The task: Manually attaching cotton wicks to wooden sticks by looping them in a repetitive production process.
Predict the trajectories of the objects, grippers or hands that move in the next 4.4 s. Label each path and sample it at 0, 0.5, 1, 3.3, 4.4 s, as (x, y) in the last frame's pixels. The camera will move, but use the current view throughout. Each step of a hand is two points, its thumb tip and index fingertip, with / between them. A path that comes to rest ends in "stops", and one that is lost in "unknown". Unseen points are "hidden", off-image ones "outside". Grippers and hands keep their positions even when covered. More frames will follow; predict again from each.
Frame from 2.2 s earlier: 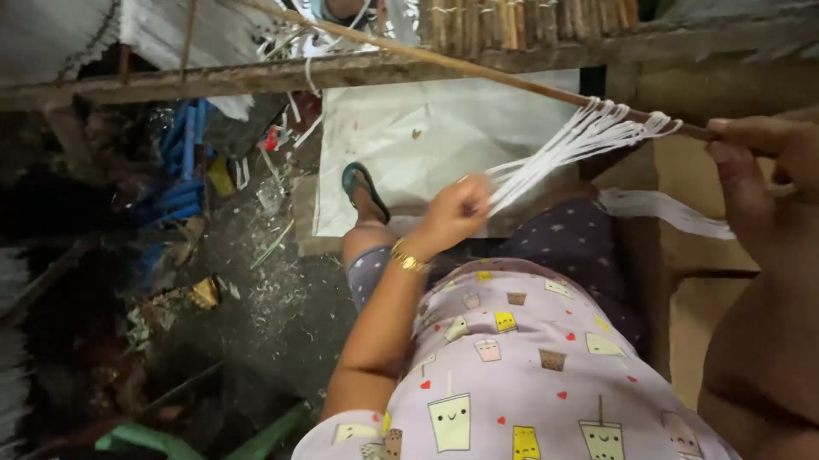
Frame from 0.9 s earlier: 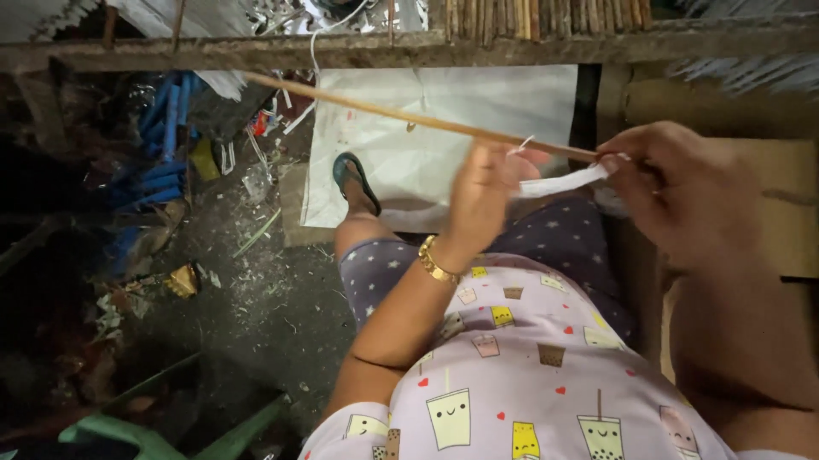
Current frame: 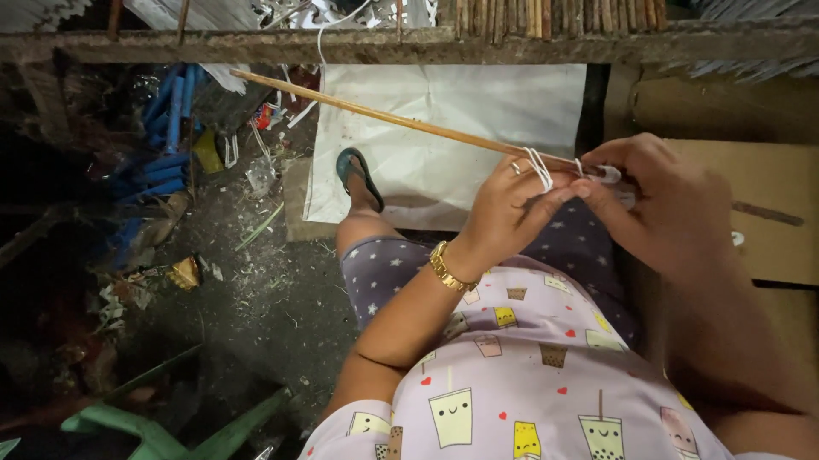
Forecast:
wooden stick: (518, 149) (522, 145) (541, 143) (604, 97) (547, 123)
bundle of white cotton wicks: (576, 176) (574, 178) (561, 169) (662, 143) (598, 176)
left hand: (568, 192)/(582, 182) (575, 188)/(579, 179) (511, 167)/(520, 165) (635, 151)/(645, 126) (592, 168)/(601, 165)
right hand: (581, 182)/(590, 164) (620, 167)/(610, 148) (611, 167)/(600, 144) (721, 117)/(705, 108) (652, 162)/(630, 138)

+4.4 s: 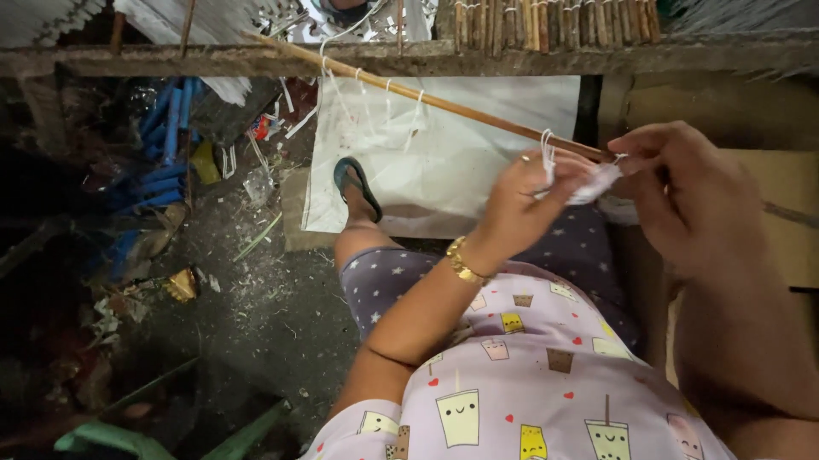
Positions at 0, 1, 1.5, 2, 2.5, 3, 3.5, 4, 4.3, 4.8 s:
wooden stick: (537, 135) (541, 140) (540, 120) (525, 125) (509, 130) (500, 115) (472, 112) (455, 109) (468, 113) (454, 100)
bundle of white cotton wicks: (589, 187) (580, 177) (564, 179) (572, 180) (580, 181) (586, 172) (592, 175) (578, 166) (578, 173) (585, 166)
left hand: (582, 179)/(591, 176) (502, 144)/(520, 137) (444, 121)/(454, 111) (452, 167)/(462, 184) (524, 136)/(545, 124) (562, 169)/(579, 169) (577, 173)/(594, 172) (573, 171)/(568, 168) (556, 166)/(574, 159) (570, 173)/(580, 164)
right hand: (640, 173)/(619, 149) (624, 158)/(615, 149) (628, 147)/(615, 138) unknown

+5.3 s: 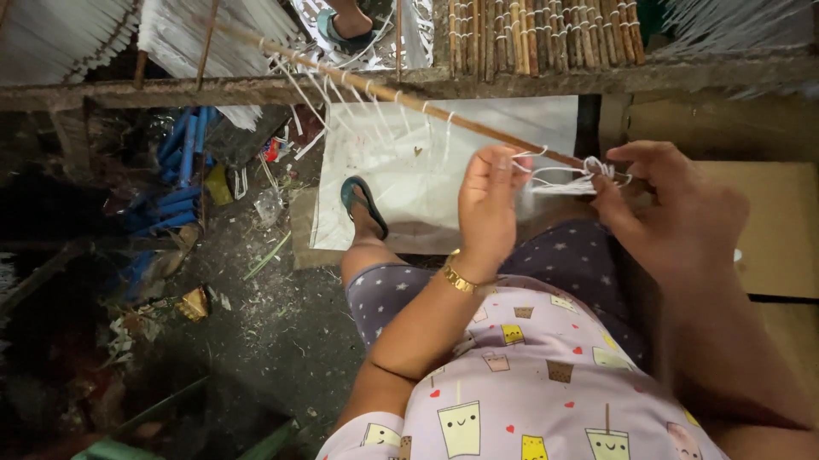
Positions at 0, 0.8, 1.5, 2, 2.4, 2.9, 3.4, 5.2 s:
wooden stick: (467, 124) (464, 131) (472, 133) (499, 105) (505, 101) (455, 112) (451, 113) hidden
bundle of white cotton wicks: (569, 181) (559, 182) (563, 184) (531, 160) (509, 142) (479, 160) (470, 141) hidden
left hand: (515, 160)/(520, 154) (552, 179)/(567, 174) (507, 161)/(516, 170) (457, 151)/(474, 186) (557, 184)/(570, 164) (602, 194)/(606, 178) (585, 185)/(590, 176) (424, 239)/(427, 244)
right hand: (596, 172)/(617, 155) (614, 179)/(608, 164) (610, 173)/(592, 152) (645, 143)/(625, 135) (648, 144)/(637, 127) (649, 167)/(623, 155) (631, 177)/(629, 163) outside

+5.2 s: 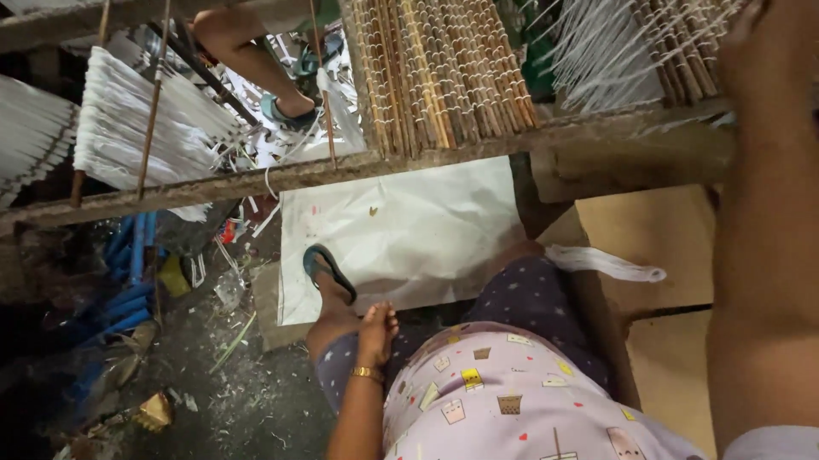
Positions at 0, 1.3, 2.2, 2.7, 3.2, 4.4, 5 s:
wooden stick: hidden hidden hidden hidden hidden (551, 201) (480, 219)
bundle of white cotton wicks: (604, 262) (604, 262) (502, 283) (418, 264) (345, 230) (336, 229) (460, 241)
left hand: (387, 303)/(390, 307) (372, 314)/(378, 313) (507, 302)/(497, 251) (429, 265)/(434, 257) (341, 227)/(346, 208) (343, 230)/(317, 208) (451, 235)/(456, 232)
right hand: (751, 17)/(749, 14) (671, 194)/(665, 186) (502, 274)/(496, 273) (414, 149)/(419, 119) (491, 212)/(483, 205) (646, 225)/(641, 224) (561, 235)/(553, 228)

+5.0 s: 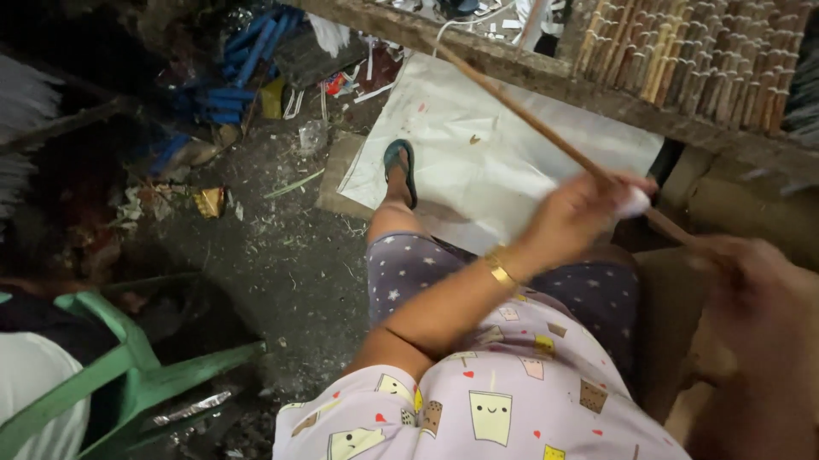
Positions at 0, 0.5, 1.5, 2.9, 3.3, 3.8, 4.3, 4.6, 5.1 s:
wooden stick: (627, 198) (666, 227) (643, 193) (630, 189) (633, 183) (629, 184) (652, 192) (659, 187) (657, 185)
bundle of white cotton wicks: (630, 202) (657, 242) (650, 230) (652, 223) (669, 225) (671, 226) (660, 225) (666, 228) (666, 235)
left hand: (616, 192)/(622, 192) (557, 182)/(564, 202) (610, 197)/(615, 175) (617, 197)/(626, 199) (642, 224)/(654, 221) (639, 220)/(654, 225) (607, 196)/(605, 193) (590, 177)/(590, 170) (592, 163)/(593, 154)
right hand: (709, 260)/(704, 249) (704, 250)/(695, 233) (694, 226)/(696, 215) (677, 221)/(696, 223) (706, 213)/(692, 217) (699, 214)/(699, 221) (697, 213)/(716, 216) (712, 210)/(730, 214) (713, 212)/(728, 214)

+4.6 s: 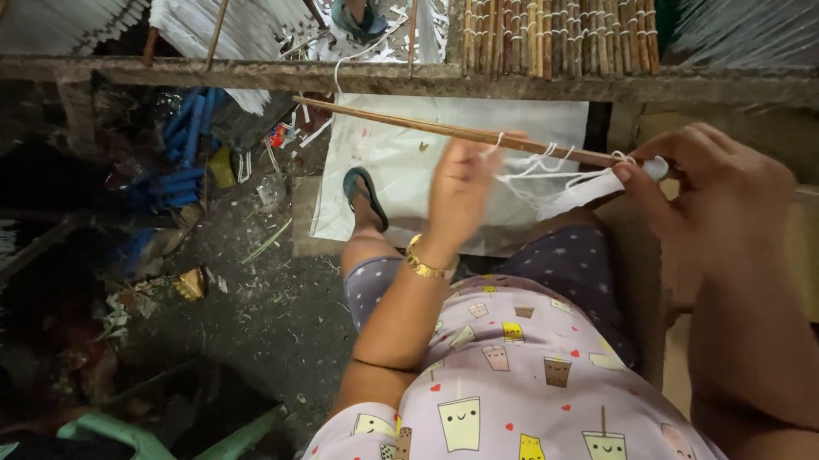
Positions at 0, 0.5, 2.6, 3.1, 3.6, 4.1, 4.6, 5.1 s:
wooden stick: (569, 153) (570, 151) hidden hidden (598, 113) (582, 142) (567, 141) (555, 135)
bundle of white cotton wicks: (582, 192) (587, 197) hidden hidden (643, 185) (613, 181) (606, 181) (600, 180)
left hand: (505, 164)/(503, 157) (503, 150)/(501, 141) (427, 125)/(450, 149) (534, 125)/(543, 92) (502, 118)/(511, 97) (570, 165)/(602, 169) (598, 171)/(594, 130) (604, 179)/(606, 172)

